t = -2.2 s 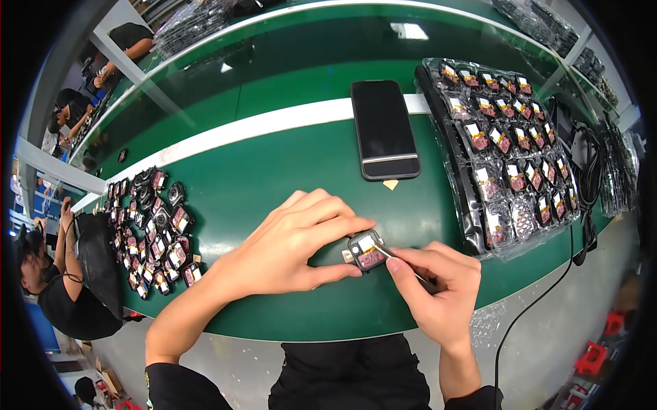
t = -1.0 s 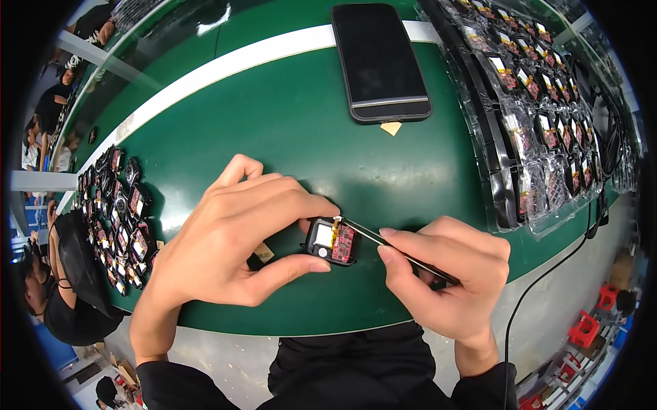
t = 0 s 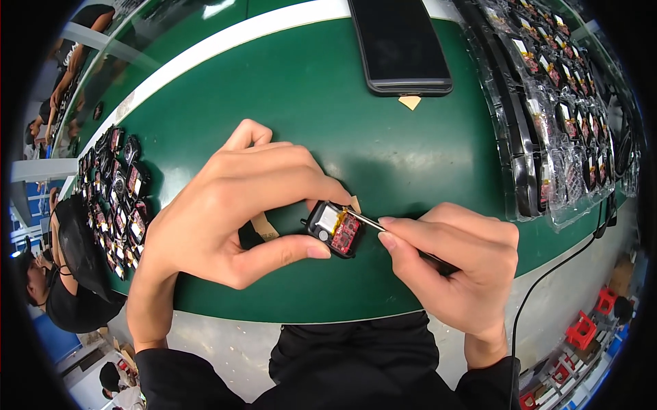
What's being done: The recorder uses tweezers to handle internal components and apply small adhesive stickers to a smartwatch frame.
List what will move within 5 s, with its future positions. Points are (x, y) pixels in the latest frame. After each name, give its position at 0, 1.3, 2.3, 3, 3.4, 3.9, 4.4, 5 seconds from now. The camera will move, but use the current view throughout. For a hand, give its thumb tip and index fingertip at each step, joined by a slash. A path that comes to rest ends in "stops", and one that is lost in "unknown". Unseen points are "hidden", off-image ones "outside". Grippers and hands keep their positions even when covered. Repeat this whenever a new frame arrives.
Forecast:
metal tweezers: (398, 238) (417, 225) (416, 225) (423, 216) (424, 222) (404, 242) (395, 239) (384, 232)
black smartwatch frame with red circuit board: (335, 229) (336, 75) (505, 12) stops
black smartwatch frame with red circuit board: (97, 110) (97, 110) (116, 93) (312, 196) (315, 193) (334, 230) stops
left hand: (318, 265)/(331, 201) (335, 119)/(346, 55) (134, 86)/(129, 82) (311, 243)/(332, 150) (307, 229)/(302, 166) (320, 262)/(343, 197) (317, 267)/(333, 196) (316, 268)/(330, 190)
right hand: (394, 234)/(391, 221) (405, 221)/(405, 203) (405, 222)/(406, 203) (413, 213)/(417, 194) (413, 221)/(416, 201) (398, 241)/(398, 226) (390, 240)/(389, 226) (386, 232)/(382, 220)

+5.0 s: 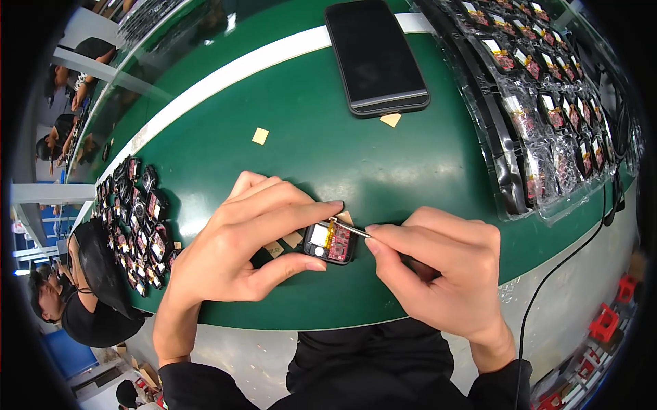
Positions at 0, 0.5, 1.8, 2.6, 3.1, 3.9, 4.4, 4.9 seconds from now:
metal tweezers: (378, 242) (375, 242) (373, 254) (375, 255) (377, 258) (394, 248) (389, 234) (394, 226)
black smartwatch frame with red circuit board: (331, 241) (330, 239) (324, 256) (324, 256) (321, 259) (316, 252) (360, 135) (532, 109)
left hand: (320, 279)/(328, 208) (318, 273)/(319, 213) (311, 292)/(319, 231) (313, 292)/(321, 231) (313, 293)/(316, 238) (309, 270)/(314, 227) (348, 174)/(353, 97) (419, 76)/(458, 45)
right hand: (380, 242)/(374, 232) (378, 245)/(371, 229) (380, 254)/(371, 242) (381, 258)/(375, 245) (379, 258)/(371, 249) (379, 243)/(380, 227) (381, 236)/(374, 219) (388, 226)/(384, 213)

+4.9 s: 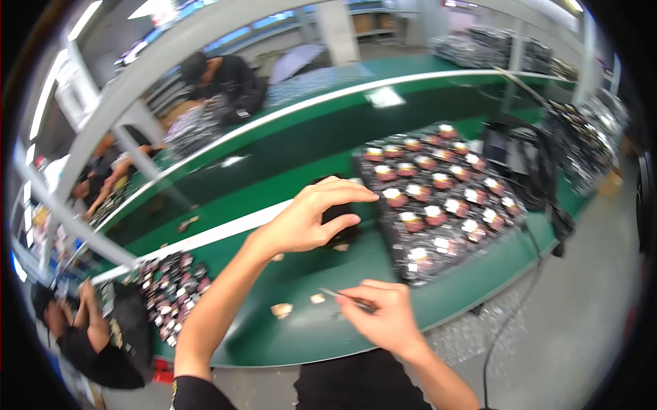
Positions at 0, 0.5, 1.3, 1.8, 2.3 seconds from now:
metal tweezers: (347, 299) (351, 304) (358, 300) (348, 314) (342, 313)
black smartwatch frame with red circuit board: (185, 225) (186, 222) (289, 287) (307, 306) (312, 312)
left hand: (353, 221)/(371, 199) (194, 225)/(192, 214) (300, 312)/(301, 278) (310, 332)/(313, 297) (307, 336)/(310, 300)
right hand: (343, 299)/(341, 293) (343, 304)/(343, 296) (352, 299)/(351, 291) (344, 313)/(340, 306) (341, 311)/(334, 305)

